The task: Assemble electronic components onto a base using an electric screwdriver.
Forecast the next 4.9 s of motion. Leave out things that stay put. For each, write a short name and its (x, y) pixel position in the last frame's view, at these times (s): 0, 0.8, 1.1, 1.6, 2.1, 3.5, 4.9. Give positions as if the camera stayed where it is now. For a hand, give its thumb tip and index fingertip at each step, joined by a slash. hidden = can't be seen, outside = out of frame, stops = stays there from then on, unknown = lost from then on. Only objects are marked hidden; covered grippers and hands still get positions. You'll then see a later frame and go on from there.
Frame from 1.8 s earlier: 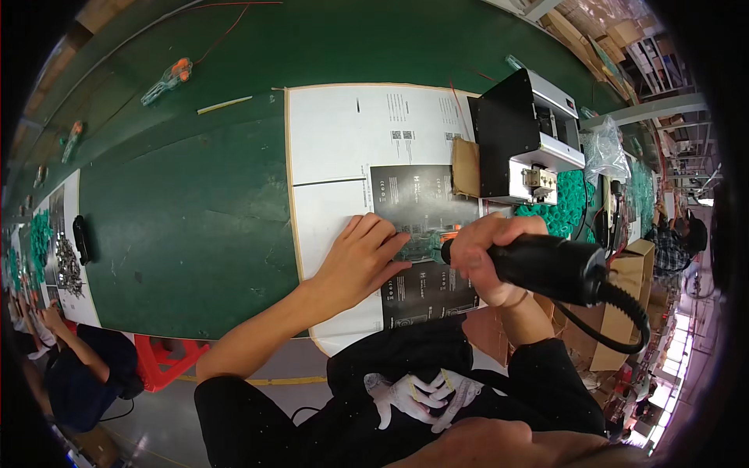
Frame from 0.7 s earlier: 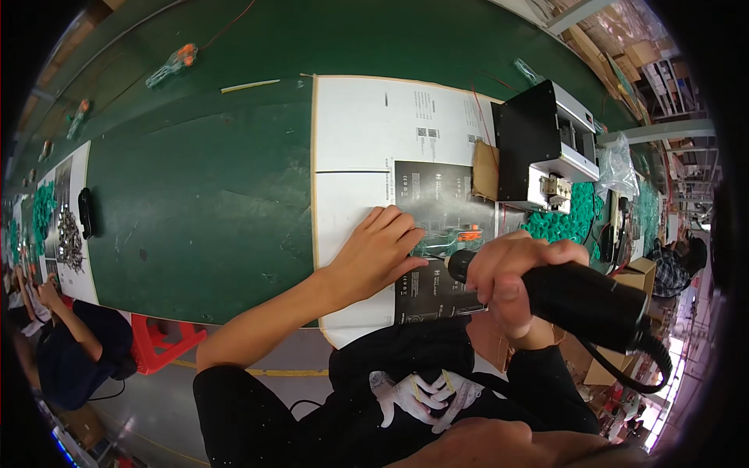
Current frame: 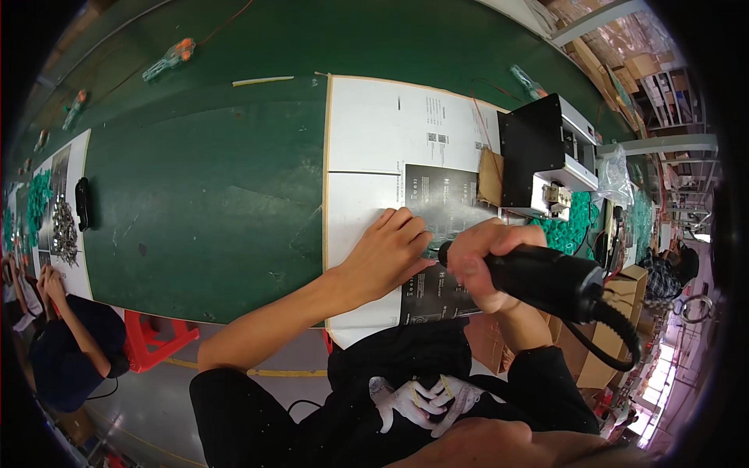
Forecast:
black electric screwdriver: (527, 275) (705, 271) stops
clear teal and orange toy assembly: (433, 249) (624, 306) (617, 326) (631, 313) (621, 304) (649, 321) (647, 326)
small green plastic wheel: hidden hidden hidden (593, 299) (582, 289) (578, 282) (594, 297)
small green plastic wheel: hidden hidden hidden hidden hidden (600, 287) (599, 323)
left hand: (427, 265)/(422, 245) (555, 298)/(560, 264) (570, 320)/(553, 304) (567, 305)/(554, 290) (562, 297)/(553, 286) (593, 292)/(579, 290) (591, 341)/(581, 310)
right hand: (460, 257)/(502, 243) (594, 282)/(611, 275) (573, 284)/(582, 276) (593, 304)/(598, 293) (583, 296)/(581, 286) (598, 291)/(605, 280) (604, 340)/(601, 288)

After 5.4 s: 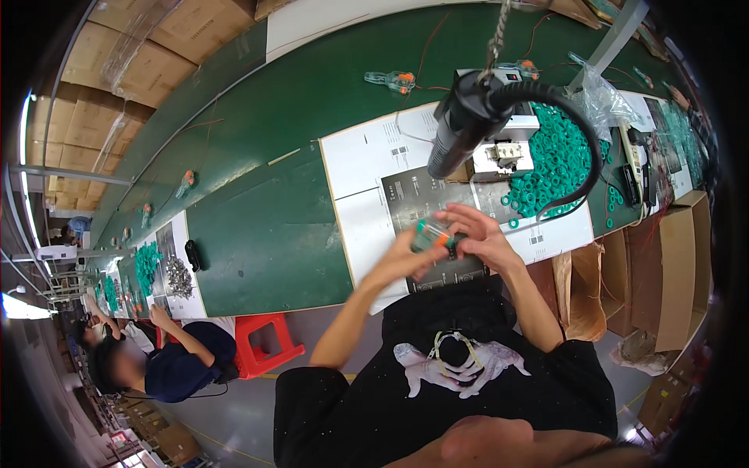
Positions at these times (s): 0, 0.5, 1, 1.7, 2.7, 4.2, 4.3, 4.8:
black electric screwdriver: (466, 123) (466, 123) (525, 102) (459, 187) (437, 199) (402, 205) (404, 205) (413, 213)
clear teal and orange toy assembly: (431, 238) (269, 119) (197, 169) stops
clear teal and orange toy assembly: (391, 81) (391, 81) (329, 76) (390, 209) (379, 209) (362, 215) stops
left hand: (443, 253)/(438, 242) (266, 141)/(266, 116) (333, 88)/(335, 77) (389, 226)/(384, 208) (380, 228)/(373, 209) (371, 231)/(362, 213) stops
right hand: (458, 249)/(447, 217) (498, 222)/(523, 190) (432, 113)/(441, 59) (396, 176)/(408, 144) (382, 193)/(396, 181) (352, 205)/(359, 184) (353, 205)/(360, 187) (363, 212)/(366, 195)

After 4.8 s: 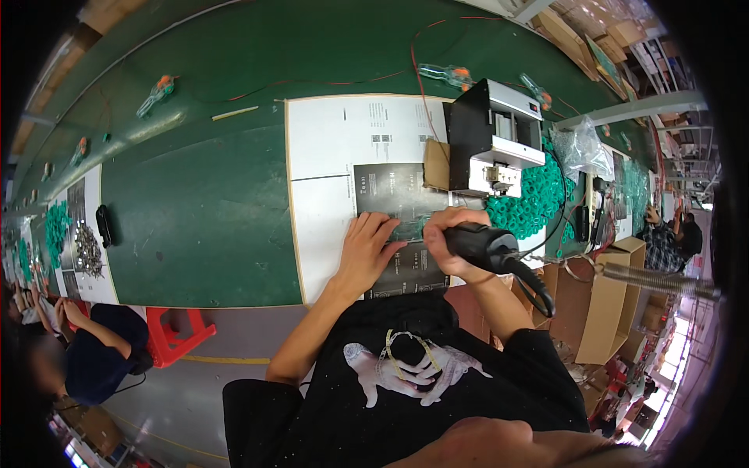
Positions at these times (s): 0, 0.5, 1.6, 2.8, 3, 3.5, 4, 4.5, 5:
black electric screwdriver: (474, 245) (574, 189) (430, 256) (583, 239) (583, 288) (560, 253) (507, 237) (503, 240) (592, 200)
clear teal and orange toy assembly: (411, 230) (428, 241) (325, 245) (185, 83) stops
clear teal and orange toy assembly: (446, 75) (446, 75) (446, 75) (446, 75) (391, 65) (422, 235) (414, 232) (422, 230) (436, 234)
left hand: (403, 244)/(399, 222) (404, 248)/(398, 227) (385, 247)/(383, 226) (344, 75)/(351, 57) (368, 74)/(373, 56) (396, 247)/(399, 225) (390, 248)/(392, 225) (399, 247)/(397, 223) (412, 246)/(412, 224)
right hand: (427, 234)/(446, 218) (551, 164)/(571, 153) (384, 242)/(405, 231) (557, 213)/(583, 198) (547, 265)/(587, 244) (516, 236)/(553, 214) (461, 226)/(491, 206) (452, 227)/(480, 216) (571, 173)/(592, 164)

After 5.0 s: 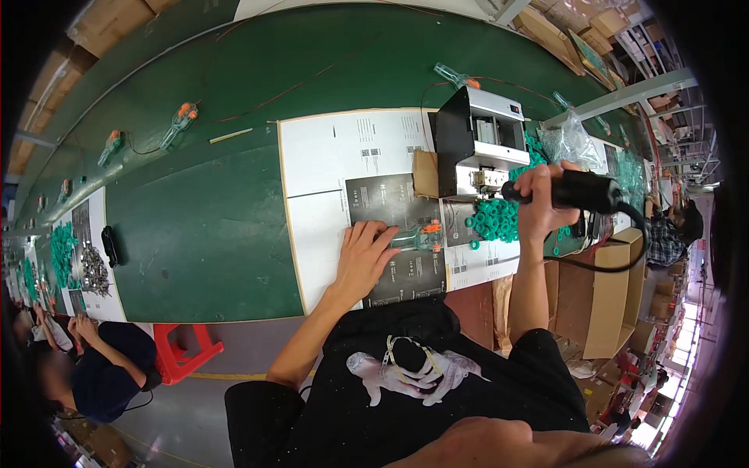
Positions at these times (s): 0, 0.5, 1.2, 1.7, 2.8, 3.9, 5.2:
black electric screwdriver: (565, 192) (505, 246) (465, 236) (574, 191) (435, 244) (570, 204) (510, 241)
clear teal and orange toy assembly: (418, 238) (410, 234) (398, 229) (426, 234) (358, 234) (184, 108) (184, 108)
clear teal and orange toy assembly: (456, 77) (456, 77) (456, 77) (456, 77) (456, 77) (456, 77) (408, 232)
left hand: (397, 250)/(395, 229) (395, 248)/(395, 226) (394, 245)/(391, 223) (406, 248)/(402, 226) (387, 247)/(386, 226) (279, 92)/(286, 72) (392, 249)/(394, 228)
right hand: (541, 168)/(562, 157) (461, 229)/(490, 212) (419, 227)/(441, 216) (550, 168)/(571, 155) (388, 232)/(405, 218) (535, 183)/(555, 169) (459, 229)/(491, 207)

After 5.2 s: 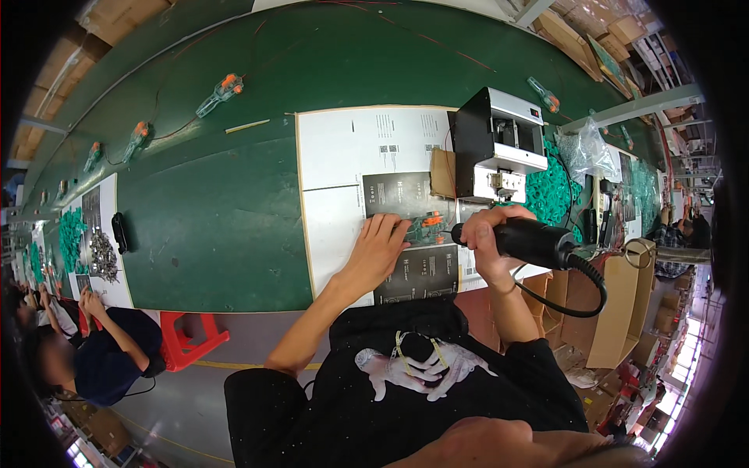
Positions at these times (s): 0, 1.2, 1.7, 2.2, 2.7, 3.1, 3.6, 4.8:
black electric screwdriver: (521, 240) (574, 195) (515, 225) (469, 225) (516, 224) (570, 182) (484, 234) (441, 244)
clear teal and orange toy assembly: (423, 228) (433, 228) (426, 220) (410, 217) (439, 231) (432, 228) (414, 228) (394, 228)
left hand: (405, 245)/(408, 224) (411, 244)/(410, 222) (411, 238)/(410, 215) (406, 237)/(403, 214) (421, 245)/(420, 221) (415, 244)/(414, 221) (415, 243)/(412, 221) (405, 241)/(404, 219)
right hand: (473, 226)/(503, 206) (553, 169)/(573, 159) (476, 210)/(503, 193) (424, 215)/(444, 199) (490, 207)/(509, 187) (542, 162)/(562, 149) (438, 226)/(467, 205) (400, 230)/(418, 215)

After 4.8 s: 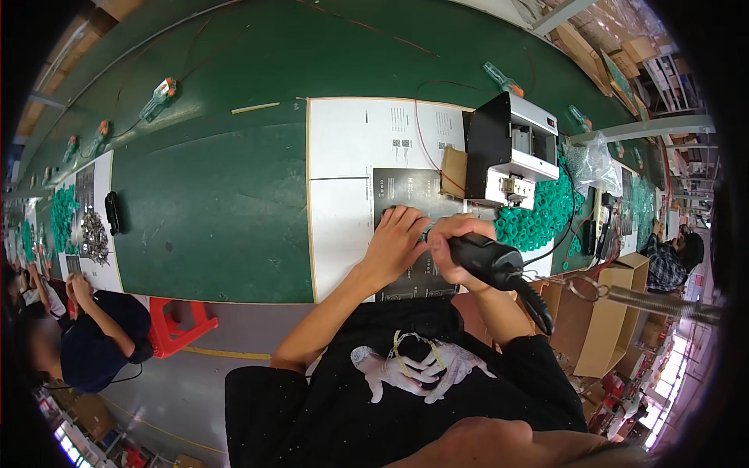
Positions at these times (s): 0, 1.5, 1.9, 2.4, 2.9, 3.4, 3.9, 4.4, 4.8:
black electric screwdriver: (477, 256) (617, 280) (615, 259) (590, 241) (534, 232) (606, 227) (588, 233) (533, 237) (523, 236)
clear teal and orange toy assembly: (426, 234) (324, 34) stops
clear teal and orange toy assembly: (503, 80) (531, 81) (483, 161) (508, 227) (460, 218) (467, 229) (478, 227) (462, 223) (459, 222)
left hand: (426, 245)/(428, 223) (494, 74)/(498, 67) (424, 174)/(430, 155) (467, 241)/(474, 219) (430, 238)/(428, 214) (437, 243)/(435, 222) (448, 241)/(446, 220) (440, 240)/(440, 216) (442, 239)/(441, 216)
right hand: (434, 237)/(458, 224) (584, 264)/(613, 248) (583, 244)/(608, 230) (552, 227)/(579, 211) (491, 216)/(516, 208) (581, 199)/(603, 192) (558, 211)/(583, 198) (491, 222)/(520, 208) (479, 220)/(506, 213)

